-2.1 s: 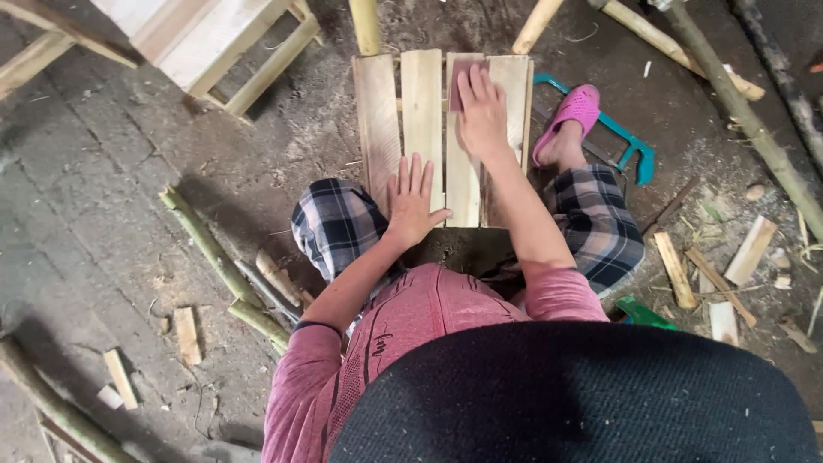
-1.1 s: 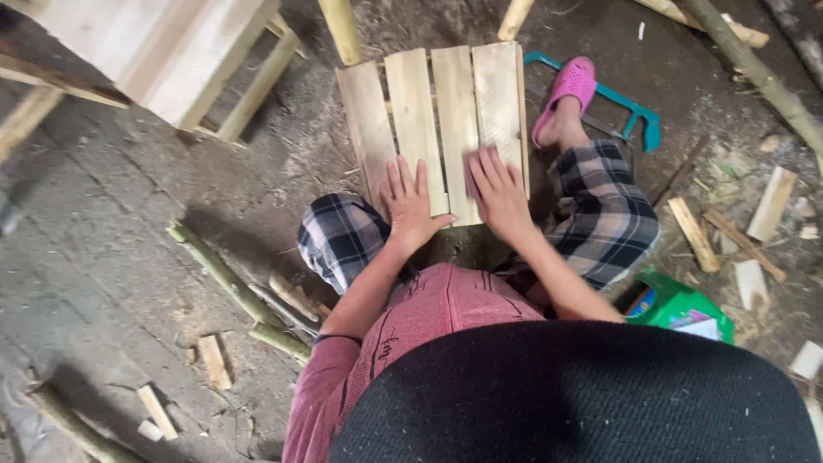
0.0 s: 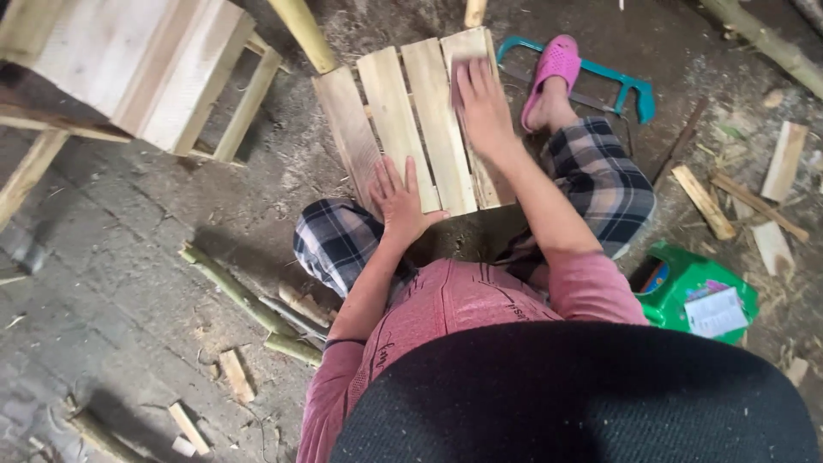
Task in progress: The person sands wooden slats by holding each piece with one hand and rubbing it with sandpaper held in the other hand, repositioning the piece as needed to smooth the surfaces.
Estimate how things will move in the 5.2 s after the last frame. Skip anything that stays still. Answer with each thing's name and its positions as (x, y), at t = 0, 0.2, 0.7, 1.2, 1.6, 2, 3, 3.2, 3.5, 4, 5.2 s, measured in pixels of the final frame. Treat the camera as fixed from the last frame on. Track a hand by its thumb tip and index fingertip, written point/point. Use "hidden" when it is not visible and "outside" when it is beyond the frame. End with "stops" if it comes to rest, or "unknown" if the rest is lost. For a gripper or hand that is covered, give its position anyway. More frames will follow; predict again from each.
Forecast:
small wooden chair with slatted seat and two round posts: (414, 125) (413, 126) (413, 129) (404, 119) (417, 123) (417, 122) (415, 118) (421, 118) (422, 115) (423, 109) (419, 116)
reddish-brown sandpaper block: (469, 82) (458, 101) (428, 90) (436, 163) (399, 144) (379, 63) (371, 170) (353, 131) (351, 123) (333, 77) (447, 164)
left hand: (450, 213)/(407, 159) (450, 213)/(404, 159) (447, 222)/(407, 159) (434, 238)/(418, 186) (438, 239)/(425, 196) (434, 241)/(423, 194) (398, 214)/(346, 196) (397, 204)/(353, 193) (396, 208)/(360, 192) (408, 202)/(370, 190) (413, 196)/(353, 182)
right hand: (460, 106)/(463, 68) (453, 122)/(451, 82) (427, 118)/(418, 81) (432, 183)/(419, 149) (401, 153)/(382, 127) (384, 100)/(366, 62) (383, 189)/(359, 163) (361, 142)/(335, 116) (360, 135)/(333, 107) (341, 97)/(319, 69) (454, 178)/(437, 155)

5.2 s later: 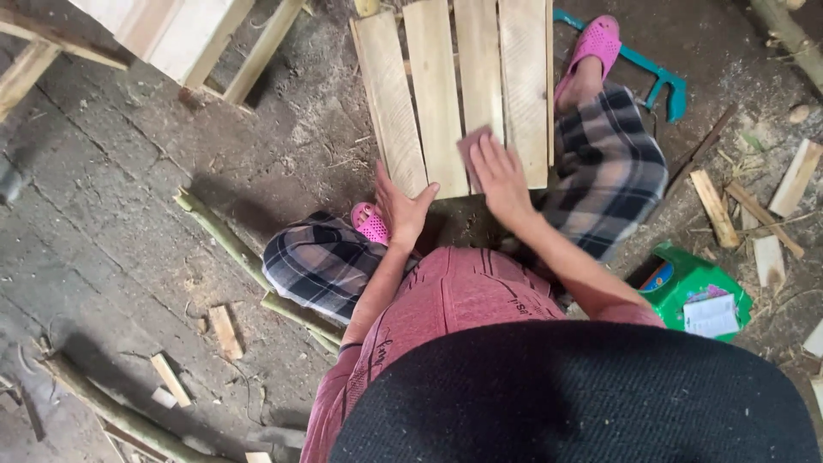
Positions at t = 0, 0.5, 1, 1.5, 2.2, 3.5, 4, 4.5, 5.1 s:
small wooden chair with slatted seat and two round posts: (459, 100) (440, 106) (417, 106) (430, 127) (431, 129) (423, 118) (426, 124) (429, 137) (438, 150)
reddish-brown sandpaper block: (480, 157) (467, 135) (472, 76) (518, 151) (514, 89) (521, 84) (527, 139) (576, 17) (597, 51)
left hand: (439, 185)/(377, 161) (441, 182)/(402, 146) (447, 178)/(420, 141) (454, 158)/(426, 116) (453, 161)/(423, 118) (449, 144)/(422, 101) (439, 142)/(416, 107) (359, 188)/(347, 183) (366, 235)/(404, 227)
right hand: (485, 172)/(472, 146) (468, 152)/(458, 119) (474, 102)/(469, 67) (510, 144)/(517, 122) (507, 75)/(512, 75) (512, 73)/(513, 75) (522, 133)/(531, 110) (582, 22)/(566, 8) outside

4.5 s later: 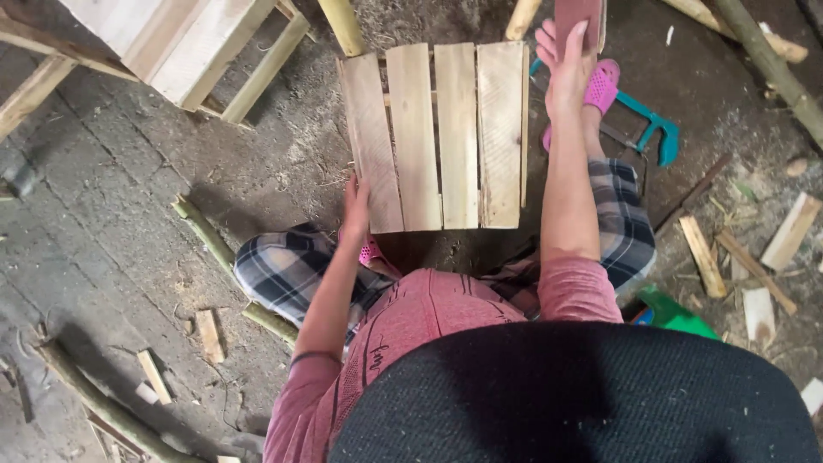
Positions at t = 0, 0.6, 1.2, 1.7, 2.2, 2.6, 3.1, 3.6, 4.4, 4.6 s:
small wooden chair with slatted seat and two round posts: (436, 136) (441, 146) (427, 130) (400, 118) (405, 118) (410, 113) (406, 111) (410, 103) (392, 103) (385, 105)
reddish-brown sandpaper block: (579, 23) (598, 56) (618, 90) (547, 171) (521, 142) (485, 134) (451, 131) (459, 103) (485, 147) (514, 146)
left hand: (365, 181)/(355, 176) (368, 225)/(407, 222) (323, 136)/(344, 135) (308, 72)/(309, 87) (433, 110)/(411, 68) (456, 106)/(439, 68) (457, 111)/(439, 71) (464, 103)/(443, 63) (456, 86)/(432, 52) (455, 87)/(432, 55)
right hand: (583, 27)/(570, 15) outside (626, 113)/(599, 84) (549, 178)/(543, 153) (516, 144)/(519, 130) (475, 131)/(479, 125) (449, 123)/(442, 124) (465, 81)/(451, 96) (488, 142)/(483, 143) (518, 153)/(516, 133)

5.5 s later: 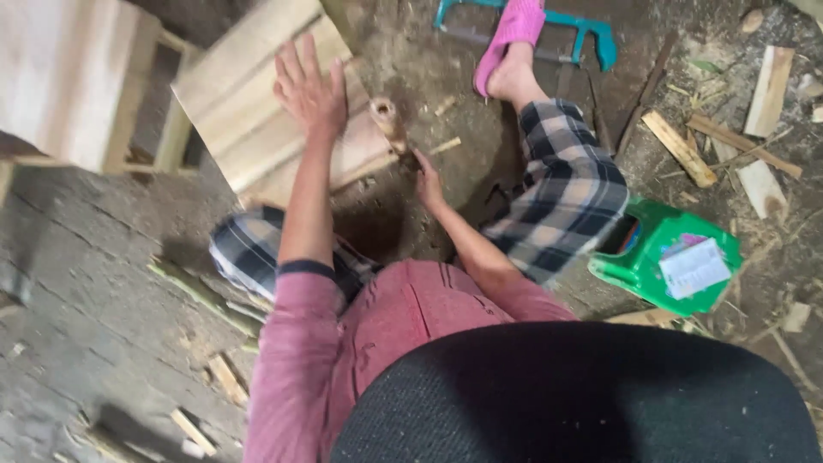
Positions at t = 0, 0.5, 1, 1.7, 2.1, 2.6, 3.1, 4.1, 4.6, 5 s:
small wooden chair with slatted seat and two round posts: (276, 103) (281, 106) (279, 108) (281, 114) (278, 116) (320, 148) (338, 144) (352, 110) (371, 105) (368, 102)
reddish-brown sandpaper block: (415, 162) (421, 160) (422, 175) (446, 149) (442, 30) outside outside (516, 42) (477, 117) (488, 104)
left hand: (338, 58)/(305, 34) (340, 56)/(309, 31) (340, 55)/(309, 30) (338, 76)/(312, 52) (339, 220)/(344, 211) (331, 240)/(349, 222) (333, 235)/(348, 222) (285, 172)/(245, 177) (426, 109)/(406, 72) (424, 112)/(402, 72)
right hand: (421, 176)/(415, 151) (423, 172)/(412, 149) (423, 186)/(413, 164) (446, 161)/(453, 142) (454, 36)/(436, 41) outside outside (524, 58)/(525, 42) (476, 115)/(477, 102) (472, 109)/(499, 74)

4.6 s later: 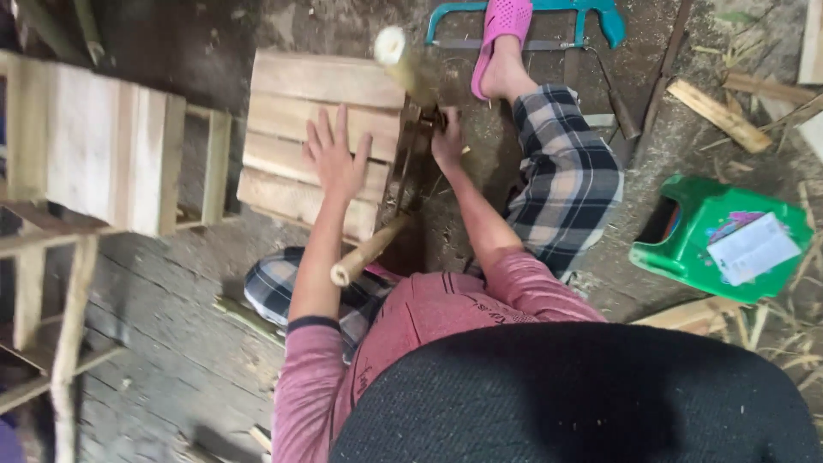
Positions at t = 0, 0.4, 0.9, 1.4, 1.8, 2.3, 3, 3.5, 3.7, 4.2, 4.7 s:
small wooden chair with slatted seat and two round posts: (324, 144) (324, 140) (317, 146) (317, 144) (319, 145) (318, 144) (313, 148) stops
reddish-brown sandpaper block: (440, 122) (439, 111) (434, 121) (430, 127) (433, 112) (429, 96) (424, 86) (437, 92) (441, 72) (441, 120) (409, 97)
right hand: (439, 120)/(436, 108) (426, 119)/(439, 79) (428, 96)/(434, 89) (424, 123)/(439, 94) (418, 111)/(439, 81) (418, 102)/(420, 72) (423, 74)/(407, 59) (429, 77)/(429, 60) (457, 62)/(440, 42) (447, 116)/(442, 103) (417, 93)/(426, 101)

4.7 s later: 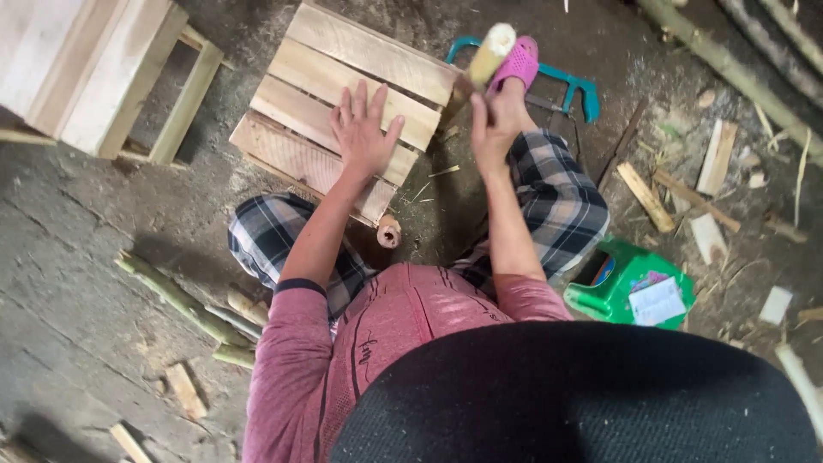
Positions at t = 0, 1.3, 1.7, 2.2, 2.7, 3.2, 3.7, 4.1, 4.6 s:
small wooden chair with slatted seat and two round posts: (345, 111) (364, 114) (373, 118) (371, 116) (364, 114) (364, 114) (358, 119) stops
reddish-brown sandpaper block: (468, 100) (479, 109) (472, 125) (478, 139) (480, 155) (475, 149) (492, 100) (487, 100) (499, 86)
left hand: (401, 116)/(382, 84) (404, 127)/(388, 93) (404, 133)/(392, 100) (407, 128)/(392, 95) (453, 190)/(476, 118) (457, 113)/(480, 147) (429, 139)/(413, 98) stops
right hand: (477, 99)/(482, 109) (469, 109)/(489, 87) (468, 116)/(476, 95) (476, 134)/(482, 118) (506, 147)/(500, 133) (483, 159)/(480, 130) (485, 92)/(511, 56) (462, 109)/(502, 80) (471, 103)/(520, 53)

